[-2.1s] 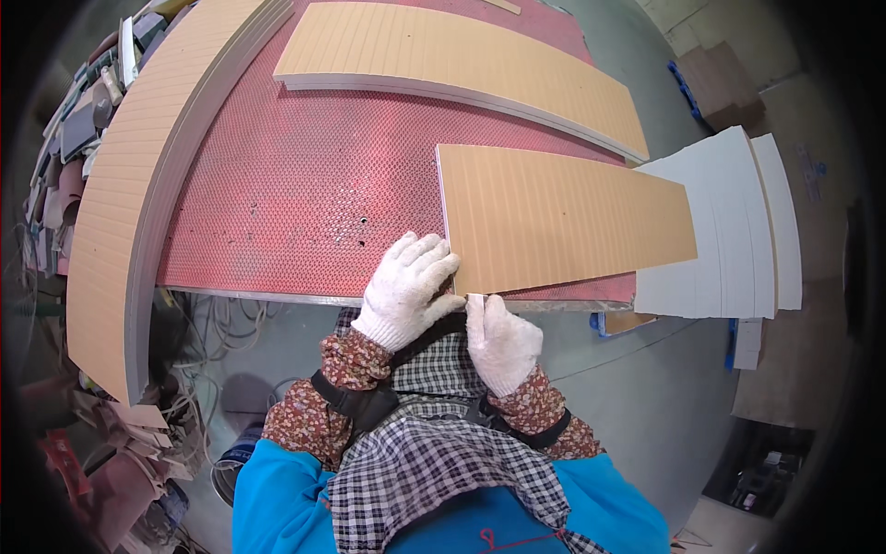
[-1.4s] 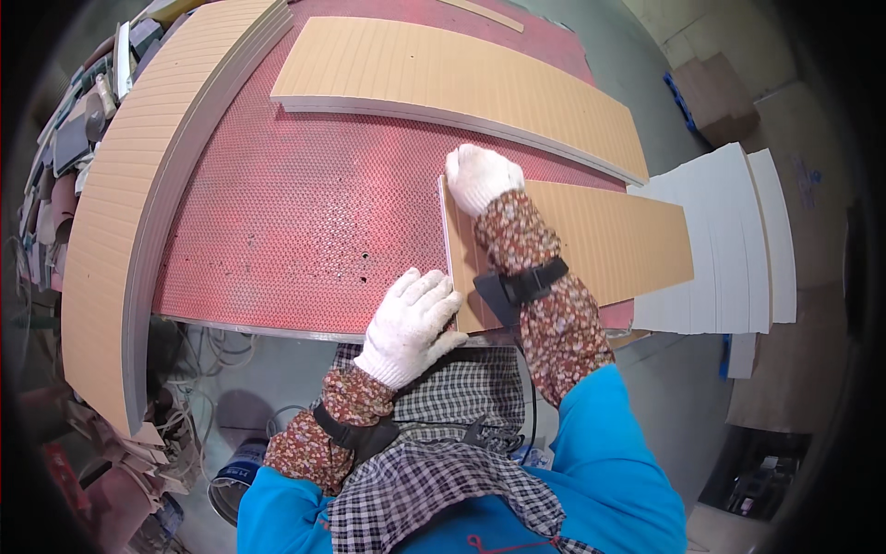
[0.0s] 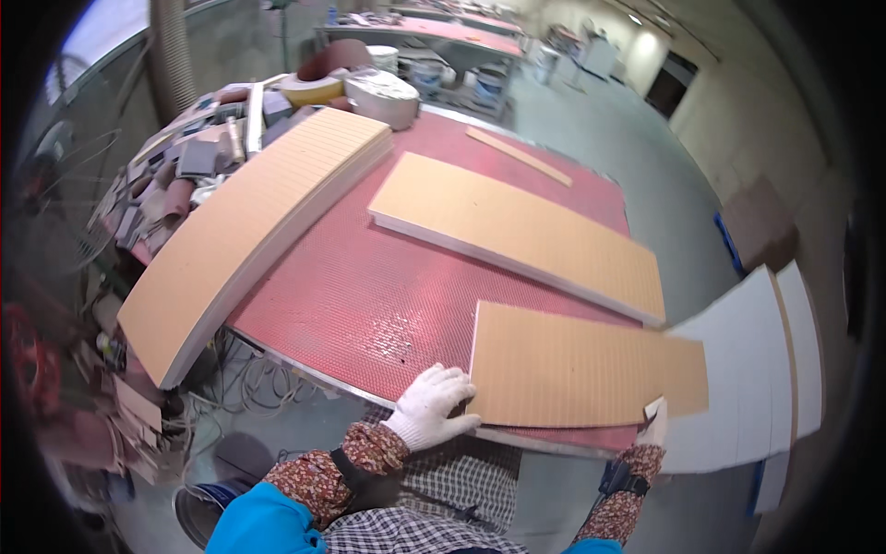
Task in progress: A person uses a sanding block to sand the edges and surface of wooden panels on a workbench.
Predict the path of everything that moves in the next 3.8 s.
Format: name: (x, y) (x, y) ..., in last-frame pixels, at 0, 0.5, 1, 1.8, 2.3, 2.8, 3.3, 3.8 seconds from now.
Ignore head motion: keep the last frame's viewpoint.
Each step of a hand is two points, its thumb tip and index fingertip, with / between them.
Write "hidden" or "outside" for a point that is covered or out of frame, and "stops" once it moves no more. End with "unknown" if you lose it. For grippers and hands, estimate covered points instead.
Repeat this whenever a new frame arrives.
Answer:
small white sanding block: (652, 407) (659, 418) (644, 392) (595, 292) (594, 291) (536, 309) (307, 369) (262, 371)
grooved tan wooden panel: (598, 373) (595, 373) (548, 320) (516, 227) (515, 228) (554, 236) stops
grooved tan wooden panel: (242, 222) (242, 222) (242, 222) (242, 222) (242, 222) (242, 222) (269, 215) (271, 219)
left hand: (475, 418)/(469, 394) (482, 362)/(471, 367) (418, 293)/(420, 308) (392, 209)/(388, 212) (318, 236)/(291, 222) (139, 304)/(136, 300) (151, 314)/(145, 312) (167, 331)/(154, 341)
right hand: (664, 400)/(654, 395) (670, 411)/(663, 405) (654, 383)/(644, 376) (602, 279)/(586, 281) (601, 280)/(587, 279) (539, 310)/(540, 300) (298, 364)/(310, 372) (253, 364)/(256, 373)

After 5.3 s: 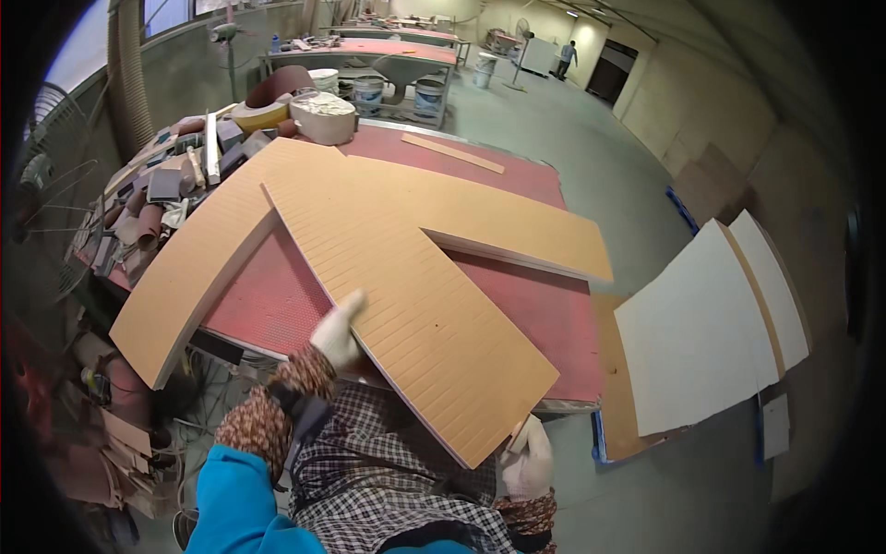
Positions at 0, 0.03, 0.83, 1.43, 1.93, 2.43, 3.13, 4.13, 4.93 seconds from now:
small white sanding block: (519, 435) (516, 435) (601, 461) (640, 374) (627, 403) (627, 402) (398, 403) (411, 403) (514, 430)
grooved tan wooden panel: (395, 291) (392, 289) (406, 362) (442, 324) (450, 324) stops
grooved tan wooden panel: (201, 249) (201, 249) (201, 249) (201, 249) (201, 249) (226, 214) (225, 245) (269, 307) (351, 306)
left hand: (364, 303)/(381, 302) (350, 284)/(367, 282) (422, 420)/(437, 428) (462, 366)/(457, 363) (158, 307)/(137, 303) (143, 328)/(124, 329) (182, 391)/(155, 398) (304, 451)/(297, 479) (448, 422)/(449, 443)
right hand: (531, 424)/(511, 421) (530, 427)/(510, 424) (611, 452)/(599, 443) (648, 369)/(649, 372) (637, 398)/(641, 398) (637, 398)/(640, 400) (397, 395)/(404, 406) (409, 393)/(409, 407) (512, 424)/(508, 421)

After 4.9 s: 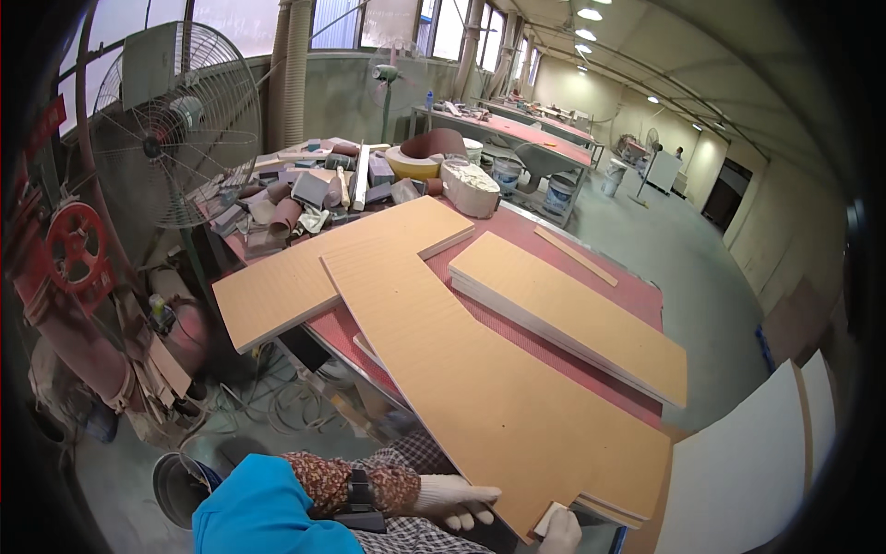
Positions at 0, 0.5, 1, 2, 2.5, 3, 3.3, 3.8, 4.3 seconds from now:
small white sanding block: (550, 519) (577, 524) (629, 536) (650, 511) (656, 513) (650, 524) (653, 517) (648, 513) (636, 529)
grooved tan wooden panel: (450, 363) (478, 394) (531, 434) (526, 419) (526, 422) (515, 428) (517, 424) (507, 421) (544, 422)
left hand: (498, 492)/(487, 511) (427, 415)/(430, 430) (483, 471)/(470, 493) (356, 300)/(351, 300) (341, 303)/(345, 306) (327, 302)/(331, 302) (328, 303)/(332, 303) (333, 303)/(327, 301) (487, 418)/(499, 388)
right hand: (551, 513)/(548, 510) (589, 519)/(578, 516) (637, 536)/(634, 534) (662, 510)/(654, 510) (665, 510)/(657, 509) (661, 524)/(655, 518) (663, 520)/(657, 512) (658, 514)/(650, 512) (640, 524)/(637, 535)

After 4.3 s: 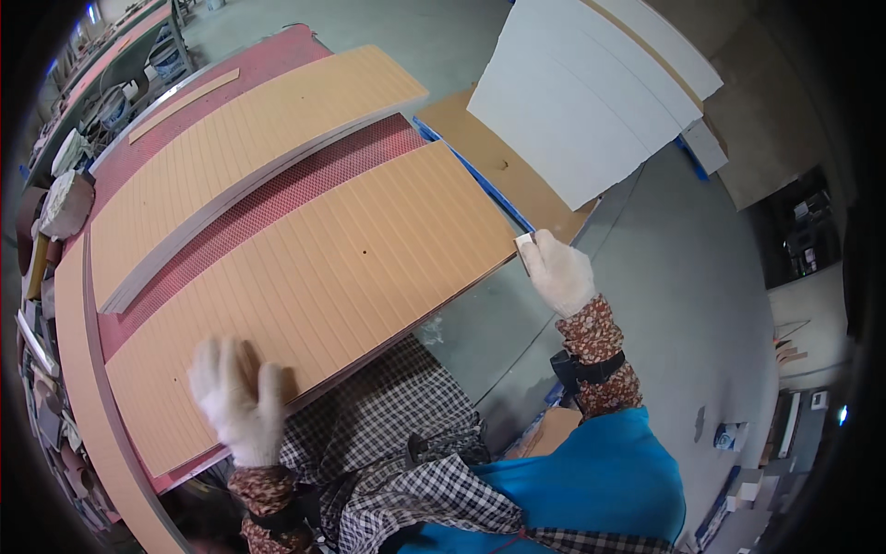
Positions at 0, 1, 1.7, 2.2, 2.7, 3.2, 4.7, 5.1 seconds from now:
small white sanding block: (526, 249) (447, 147) (517, 235) (521, 260) (446, 158) (447, 154) (426, 145) (442, 156)
left hand: (262, 372)/(230, 343) (380, 348)/(337, 296) (375, 342)/(333, 293) unknown
right hand: (525, 244)/(534, 250) (448, 142)/(461, 149) (514, 233)/(526, 238) (518, 256)/(534, 266) (448, 158)/(463, 166) (450, 155)/(462, 162) (427, 147)/(442, 154) (439, 156)/(452, 163)

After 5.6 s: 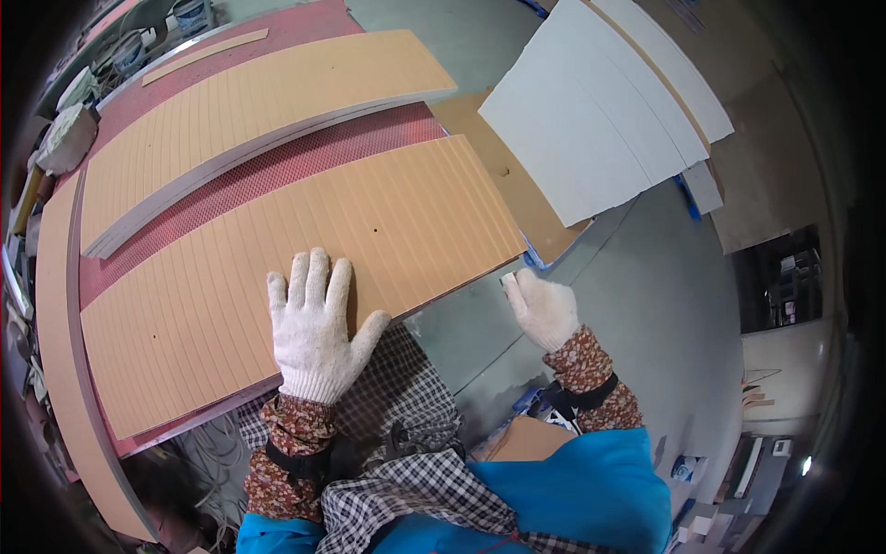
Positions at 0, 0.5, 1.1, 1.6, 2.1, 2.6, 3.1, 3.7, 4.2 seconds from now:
small white sanding block: (509, 284) (499, 261) (431, 125) (486, 229) (494, 274) (457, 195) (421, 133) (492, 298) (483, 273)
right hand: (509, 278)/(521, 283) (496, 256)/(510, 264) (426, 121)/(436, 128) (485, 224)/(498, 236) (495, 274)/(504, 276) (457, 194)/(470, 201) (420, 132)/(431, 139) (492, 295)/(506, 299) (479, 275)/(491, 275)

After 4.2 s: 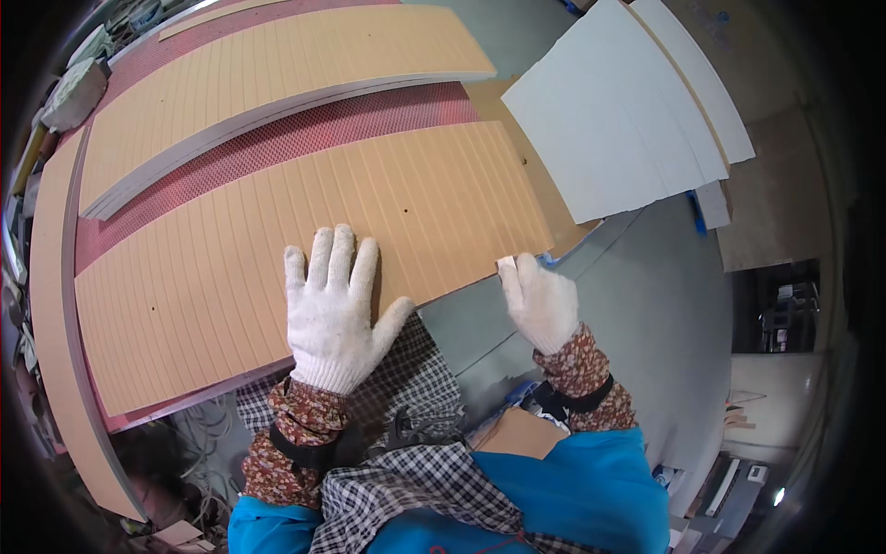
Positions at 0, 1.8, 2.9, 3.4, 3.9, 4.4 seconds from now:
small white sanding block: (505, 267) (496, 275) (476, 210) (493, 286) (472, 242) (419, 113)
right hand: (501, 268)/(512, 270) (493, 275)/(507, 284) (473, 211)/(487, 218) (488, 290)/(502, 297) (471, 245)/(480, 246) (413, 107)/(429, 116)

